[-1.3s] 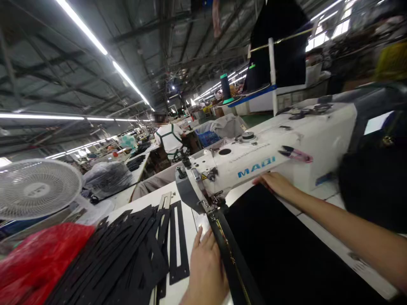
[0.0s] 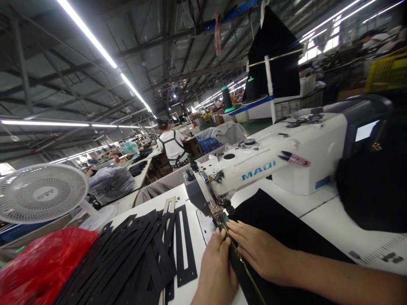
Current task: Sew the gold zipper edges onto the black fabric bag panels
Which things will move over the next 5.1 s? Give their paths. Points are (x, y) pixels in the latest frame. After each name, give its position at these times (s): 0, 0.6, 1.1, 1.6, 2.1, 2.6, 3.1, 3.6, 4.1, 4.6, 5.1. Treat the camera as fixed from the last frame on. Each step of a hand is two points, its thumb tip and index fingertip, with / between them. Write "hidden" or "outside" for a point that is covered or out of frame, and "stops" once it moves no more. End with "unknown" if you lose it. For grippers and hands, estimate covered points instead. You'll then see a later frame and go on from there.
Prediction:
black fabric panel with gold zipper: (273, 250) (270, 244) (277, 247) (272, 236) (262, 222) (261, 216) (263, 219) (260, 219) (256, 216) (254, 216) (258, 214)
left hand: (228, 257)/(231, 235) (220, 251)/(222, 248) (221, 259)/(235, 240) (220, 246)/(232, 237) (217, 240)/(228, 233) (224, 260)/(228, 234) (224, 258)/(229, 236) (227, 262)/(230, 237) (218, 252)/(221, 242) (227, 257)/(234, 255) (220, 248)/(230, 243)
right hand: (240, 247)/(225, 232) (247, 251)/(240, 255) (266, 298)/(245, 287) (256, 280)/(240, 280) (243, 249)/(228, 253) (227, 220)/(225, 223) (225, 216)/(224, 217) (227, 218)/(225, 217) (253, 201)/(257, 197) (268, 198)/(267, 198) (243, 263)/(227, 240)

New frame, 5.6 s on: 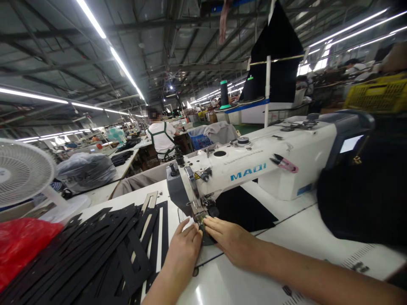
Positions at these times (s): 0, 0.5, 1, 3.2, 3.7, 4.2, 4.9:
black fabric panel with gold zipper: (240, 210) (235, 209) (231, 203) (240, 235) (245, 241) (250, 248) (260, 260)
left hand: (199, 234)/(206, 236) (197, 239)/(206, 240) (195, 227)/(201, 230) unknown
right hand: (215, 241)/(201, 230) (211, 237)/(201, 239) (210, 222)/(203, 228) (228, 169)/(228, 170) unknown

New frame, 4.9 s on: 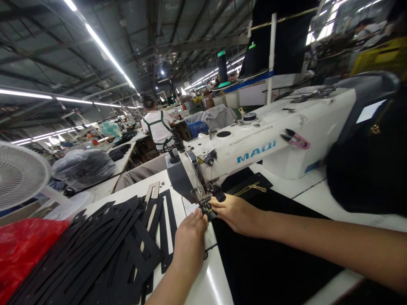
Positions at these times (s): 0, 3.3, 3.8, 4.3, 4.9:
black fabric panel with gold zipper: hidden outside outside (277, 247) (276, 244)

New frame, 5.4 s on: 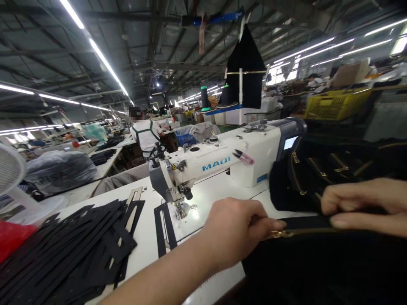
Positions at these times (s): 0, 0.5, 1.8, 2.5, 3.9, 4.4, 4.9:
black fabric panel with gold zipper: (318, 258) (252, 238) (242, 247) (238, 243) (234, 247) (224, 237) (224, 236)
black slotted zipper trim strip: (165, 232) (165, 232) (165, 232) (173, 270) (194, 243) (192, 227) (196, 229)

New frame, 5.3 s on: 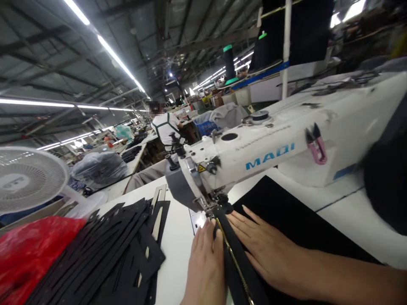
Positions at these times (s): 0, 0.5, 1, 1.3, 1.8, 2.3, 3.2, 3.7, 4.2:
black fabric panel with gold zipper: (277, 246) (271, 237) (273, 240) (272, 239) (275, 244) (273, 245) (284, 251) (272, 226) (258, 214)
black slotted zipper trim strip: (235, 261) (232, 254) (234, 256) (235, 258) (236, 263) (236, 260) (228, 253) (222, 229) (217, 215)
left hand: (212, 249)/(223, 230) (212, 249)/(221, 231) (213, 247)/(220, 230) (214, 247)/(221, 230) (216, 247)/(223, 229) (218, 243)/(225, 229) (227, 279)/(232, 263) (218, 253)/(226, 244) (209, 235)/(218, 229)

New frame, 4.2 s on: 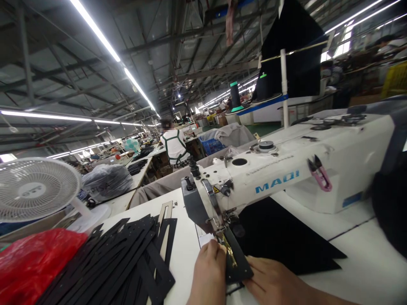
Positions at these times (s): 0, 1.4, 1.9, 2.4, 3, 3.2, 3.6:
black fabric panel with gold zipper: (270, 239) (273, 236) (273, 243) (267, 225) (264, 224) (265, 219) (262, 219)
black slotted zipper trim strip: (227, 237) (222, 230) (223, 243) (223, 230) (221, 233) (223, 234) (223, 236)
left hand: (219, 259)/(228, 254) (238, 296)/(246, 300) (232, 293)/(245, 289) (223, 260)/(231, 257) (224, 261)/(230, 257) (224, 253)/(228, 253) (221, 248)/(225, 250)
right hand: (244, 281)/(237, 287) (220, 222)/(226, 228) (266, 298)/(242, 289) (251, 265)/(232, 259) (234, 269)/(225, 256) (231, 264)/(225, 248) (232, 246)/(220, 249)

